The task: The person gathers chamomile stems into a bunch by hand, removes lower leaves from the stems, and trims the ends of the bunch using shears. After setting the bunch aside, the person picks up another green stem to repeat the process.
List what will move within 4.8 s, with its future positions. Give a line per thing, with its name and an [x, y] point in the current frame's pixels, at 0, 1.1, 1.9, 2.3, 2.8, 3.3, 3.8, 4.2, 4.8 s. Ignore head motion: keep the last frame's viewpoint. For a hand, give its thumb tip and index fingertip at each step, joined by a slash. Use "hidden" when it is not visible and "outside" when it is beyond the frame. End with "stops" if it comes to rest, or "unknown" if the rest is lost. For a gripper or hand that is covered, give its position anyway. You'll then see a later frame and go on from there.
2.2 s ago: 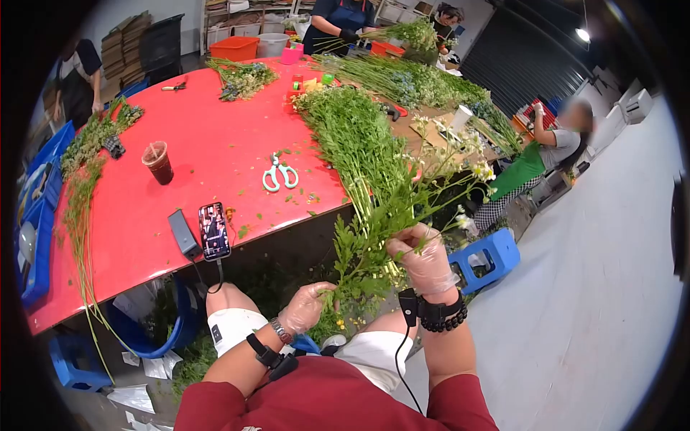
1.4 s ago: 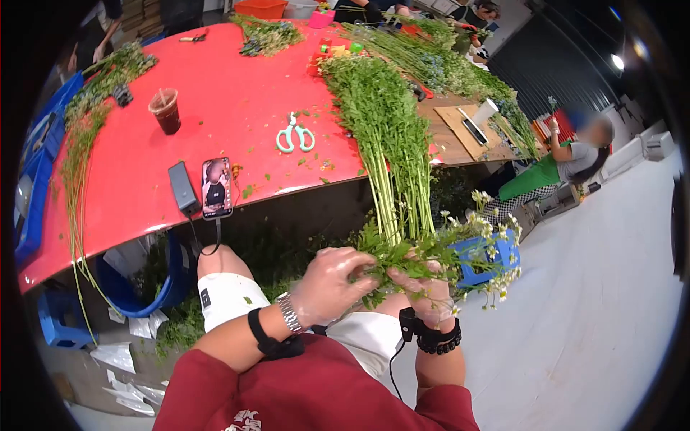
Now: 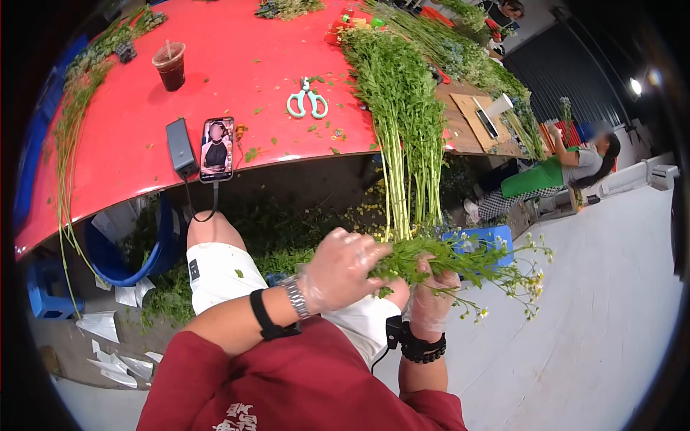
chamomile stem with white flowers: [453, 264] [460, 285] [460, 296] [464, 294] [487, 280] [523, 264] [430, 203] [387, 192] [378, 187]
left hand: [376, 276]/[386, 253] [379, 278]/[392, 255] [380, 269]/[374, 275] [348, 245]/[336, 243] [354, 266]/[351, 259] [310, 238]/[320, 216] [359, 238]/[360, 230] [341, 238]/[343, 233] [339, 242]/[342, 239]
right hand: [418, 261]/[425, 255] [435, 281]/[440, 273] [426, 296]/[430, 286] [438, 294]/[446, 285] [475, 279]/[471, 274] [525, 264]/[530, 256] [403, 230]/[415, 214] [368, 226]/[377, 207] [365, 235]/[376, 220]

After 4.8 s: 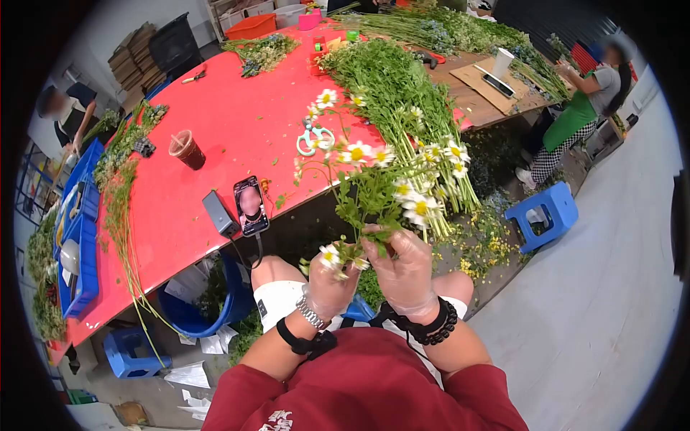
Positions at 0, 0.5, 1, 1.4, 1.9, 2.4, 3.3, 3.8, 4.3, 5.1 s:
chamomile stem with white flowers: [372, 199] [324, 185] [333, 197] [296, 222] [300, 209] [295, 205] [298, 211] [292, 209] [299, 218] [286, 247]
left hand: [360, 257]/[360, 253] [349, 253]/[350, 249] [357, 261]/[355, 255] [346, 260]/[341, 259] [346, 262]/[345, 259] [347, 262]/[344, 256] [343, 263]/[345, 260] [342, 262]/[347, 265] [344, 274]/[350, 274] [324, 296]/[351, 272]
right hand: [366, 246]/[370, 230] [382, 263]/[379, 248] [370, 252]/[373, 245] [368, 286]/[370, 278] [364, 275]/[360, 265] [366, 279]/[360, 272] [354, 266]/[353, 256] [361, 241]/[349, 210] [355, 260]/[344, 246] [335, 284]/[331, 268]

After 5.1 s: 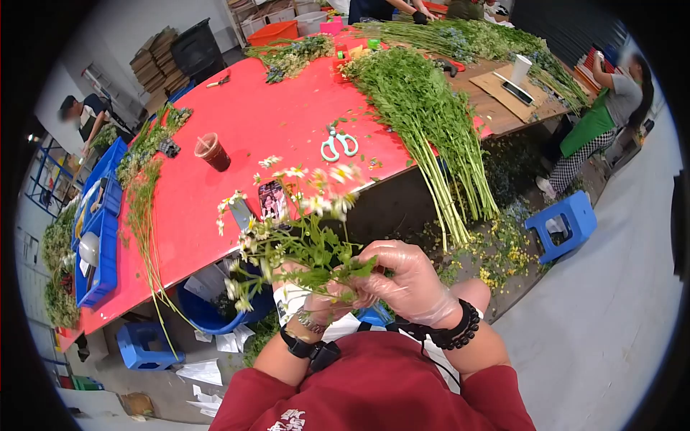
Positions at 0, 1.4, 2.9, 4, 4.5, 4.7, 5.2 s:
chamomile stem with white flowers: [309, 246] [331, 247] [390, 228] [405, 212] [404, 214] [410, 211] [405, 273]
left hand: [343, 295]/[370, 273] [357, 283]/[381, 292] [377, 272]/[381, 270] [372, 259]/[369, 262] [371, 265]/[367, 264] [368, 263]/[369, 260] [379, 290]/[383, 280]
right hand: [354, 283]/[351, 267] [396, 262]/[404, 259] [396, 267]/[398, 235] [381, 269]/[385, 234] [379, 250]/[376, 239] [406, 269]/[412, 260] [433, 271]/[424, 271]

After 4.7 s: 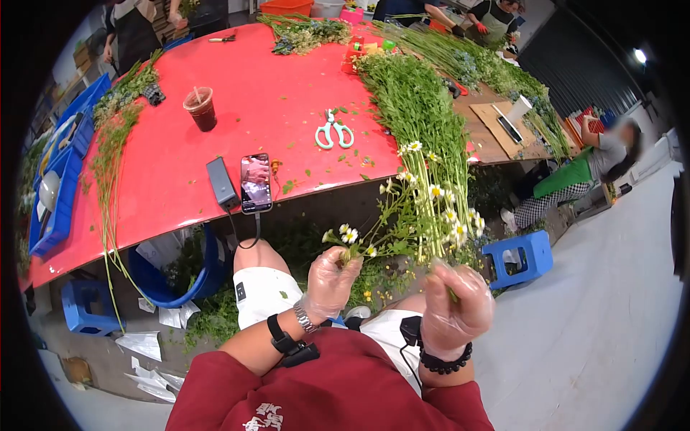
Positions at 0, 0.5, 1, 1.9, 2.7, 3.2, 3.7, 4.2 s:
chamomile stem with white flowers: [408, 218] [397, 278] [376, 304] [373, 297] [377, 253] [297, 273] [303, 261] [285, 264]
mint-green shears: [333, 130] [333, 130] [333, 130] [333, 130] [333, 130] [333, 130] [328, 129] [360, 219]
left hand: [356, 261]/[356, 259] [362, 290]/[368, 280] [368, 296]/[374, 288] [363, 307]/[370, 296] [355, 278]/[355, 274] [302, 280]/[312, 273] [286, 279]/[289, 266] [276, 272]/[289, 269]
right hand: [425, 276]/[435, 269] [433, 281]/[425, 279] [408, 311]/[413, 263] [407, 312]/[414, 292] [474, 273]/[488, 262] [359, 166]/[361, 161] [321, 137]/[333, 138] [351, 237]/[358, 209]

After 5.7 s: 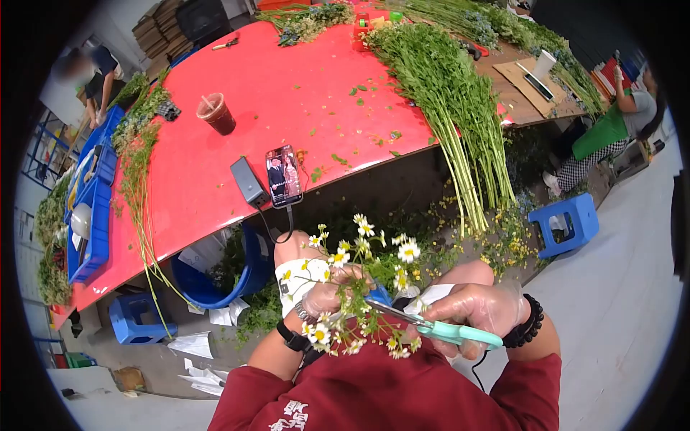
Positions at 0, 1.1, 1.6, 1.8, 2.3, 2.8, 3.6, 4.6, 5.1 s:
chamomile stem with white flowers: [356, 291] [362, 179] [332, 173] [334, 174] [360, 182] [372, 188] [202, 168] [134, 217] [135, 188]
mint-green shears: [431, 325] [463, 274] [411, 185] [346, 102] stops
left hand: [350, 293]/[361, 279] [357, 190]/[363, 180] [353, 212]/[353, 207] [344, 218]/[344, 212] [353, 218]/[352, 211] [361, 225]/[360, 218] [247, 192]/[252, 189] [167, 239]/[175, 240] [164, 256]/[157, 263]
right hand: [452, 363]/[406, 333] [460, 285]/[448, 264] [404, 194]/[413, 175] [397, 140]/[401, 126] [372, 205]/[369, 183] [425, 176]/[417, 161] [392, 273]/[396, 249] [275, 285]/[262, 264] [372, 262]/[372, 245]

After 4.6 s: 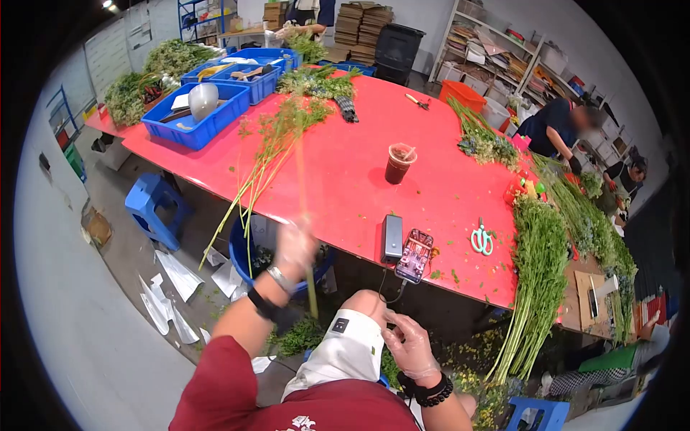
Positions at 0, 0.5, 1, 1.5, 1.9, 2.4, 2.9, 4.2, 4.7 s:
chamomile stem with white flowers: [300, 172] [284, 138] [291, 138] hidden hidden hidden hidden hidden hidden
long leafy green stem: hidden hidden hidden [551, 293] [605, 266] [657, 252] [540, 208] [528, 378] [530, 408]
left hand: [312, 219]/[316, 226] [257, 210]/[242, 206] [233, 206]/[222, 194] [275, 300]/[271, 290] [289, 311]/[284, 301] [331, 308]/[327, 295] [534, 287]/[534, 273] [464, 374]/[466, 366] [439, 344]/[437, 328]
right hand: [385, 333]/[388, 313] [438, 360]/[442, 349] [522, 337]/[526, 337] [553, 336]/[553, 339] [620, 332]/[618, 342] [622, 370]/[616, 370] [458, 353]/[459, 348] [487, 380]/[493, 376] [511, 399]/[518, 395]

